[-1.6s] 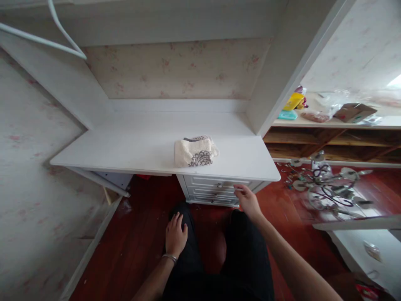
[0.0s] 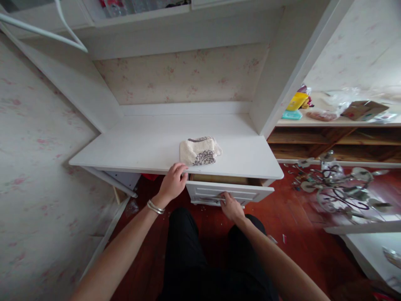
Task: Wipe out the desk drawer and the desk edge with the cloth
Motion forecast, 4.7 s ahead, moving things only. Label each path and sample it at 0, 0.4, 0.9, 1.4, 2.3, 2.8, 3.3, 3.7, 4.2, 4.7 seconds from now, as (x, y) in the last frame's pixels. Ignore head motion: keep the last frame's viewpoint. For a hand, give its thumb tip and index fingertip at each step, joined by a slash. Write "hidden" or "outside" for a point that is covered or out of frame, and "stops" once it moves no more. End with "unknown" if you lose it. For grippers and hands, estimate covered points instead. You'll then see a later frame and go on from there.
cream cloth with gray pattern: (200, 151) (201, 150) (203, 150) (200, 151) (209, 180) (212, 191) (230, 195) (242, 216) (224, 230) (214, 199)
wooden drawer with white front: (228, 187) (230, 205) (231, 229) stops
left hand: (186, 173)/(189, 168) (200, 163)/(200, 150) (207, 163)/(205, 151) (209, 165)/(206, 152) (213, 198)/(217, 191) (220, 212)/(216, 191) (244, 217)/(238, 195) (255, 239)/(255, 221) (223, 251)/(234, 233) (213, 217)/(222, 199)
right hand: (223, 199)/(221, 197) (228, 244)/(225, 237) (231, 289)/(225, 284) (231, 289)/(225, 286) (231, 292)/(226, 290) (232, 294)/(226, 289) (231, 292)/(225, 286) (231, 288)/(225, 281) (230, 286)/(226, 283) (229, 284)/(226, 286)

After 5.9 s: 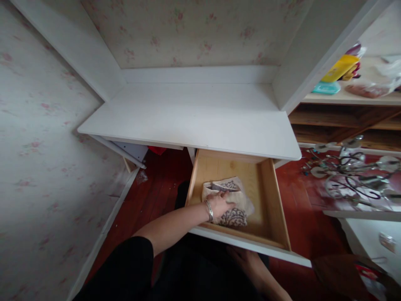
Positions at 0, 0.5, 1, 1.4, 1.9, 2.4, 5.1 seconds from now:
cream cloth with gray pattern: (228, 201) (220, 171) (244, 178) (246, 204) (217, 194) (236, 174) (215, 195)
left hand: (225, 209)/(235, 205) (217, 186)/(228, 172) (243, 194)/(257, 183) (243, 219)/(256, 211) (212, 205)/(224, 196) (234, 186)/(242, 176) (206, 201)/(217, 199)
right hand: (228, 248)/(223, 244) (228, 247)/(223, 247) (231, 247)/(224, 246) (232, 245)/(226, 251) (231, 246)/(226, 252) (231, 246)/(226, 253) (230, 245)/(223, 249)

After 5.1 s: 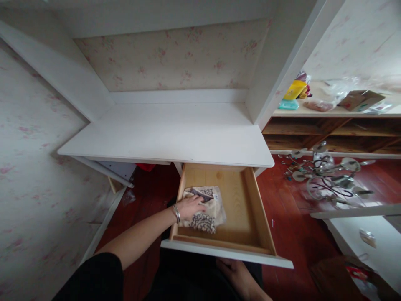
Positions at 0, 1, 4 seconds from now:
cream cloth with gray pattern: (202, 208) (232, 202) (243, 181)
left hand: (193, 215)/(205, 211) (229, 218)/(241, 210) (251, 192)/(249, 187)

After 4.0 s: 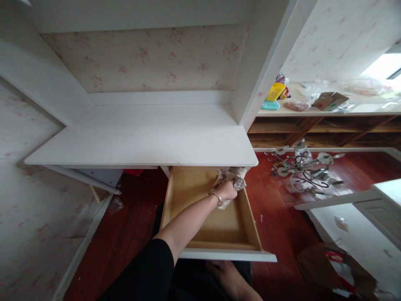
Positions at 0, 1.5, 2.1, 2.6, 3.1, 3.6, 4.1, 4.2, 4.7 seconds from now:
cream cloth with gray pattern: (230, 181) (181, 192) (192, 196) (184, 183) (203, 177) (231, 183) (220, 231) (201, 226) (182, 187)
left hand: (238, 192)/(236, 187) (186, 198)/(183, 197) (194, 200)/(192, 197) (185, 179)/(186, 175) (218, 173)/(218, 173) (237, 201)/(240, 195) (207, 243)/(210, 244) (193, 239)/(193, 242) (178, 193)/(175, 197)

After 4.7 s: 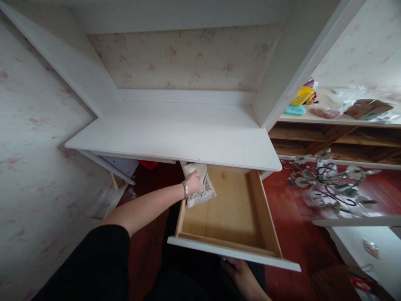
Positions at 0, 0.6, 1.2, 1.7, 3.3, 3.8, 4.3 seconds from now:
cream cloth with gray pattern: (200, 184) (196, 180) (192, 221) (267, 242) hidden hidden hidden
left hand: (196, 189)/(193, 193) (191, 183)/(194, 185) (173, 230)/(190, 225) (267, 269)/(265, 256) unknown

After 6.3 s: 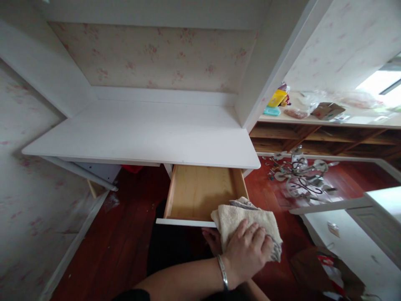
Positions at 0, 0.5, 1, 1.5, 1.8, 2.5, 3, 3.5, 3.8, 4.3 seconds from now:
cream cloth with gray pattern: (247, 227) (165, 219) (143, 237) (166, 222) (170, 199) (184, 170) (224, 175) (215, 181) (190, 181) (187, 173)
wooden drawer with white front: (207, 197) (211, 198) (211, 182) (207, 172) stops
left hand: (268, 249)/(269, 240) (157, 236)/(173, 220) (136, 230)/(135, 227) (160, 216)/(164, 212) (167, 194)/(170, 190) (190, 165)/(188, 164) (229, 173)/(228, 170) (216, 179)/(217, 178) (192, 179)/(191, 176) (191, 171)/(190, 166)
right hand: (221, 226)/(220, 220) (205, 230)/(200, 231) (203, 196)/(201, 197) (201, 178)/(201, 175) (209, 176)/(207, 176) (234, 145)/(239, 146) (234, 145)/(238, 146) (246, 145)/(244, 148) stops

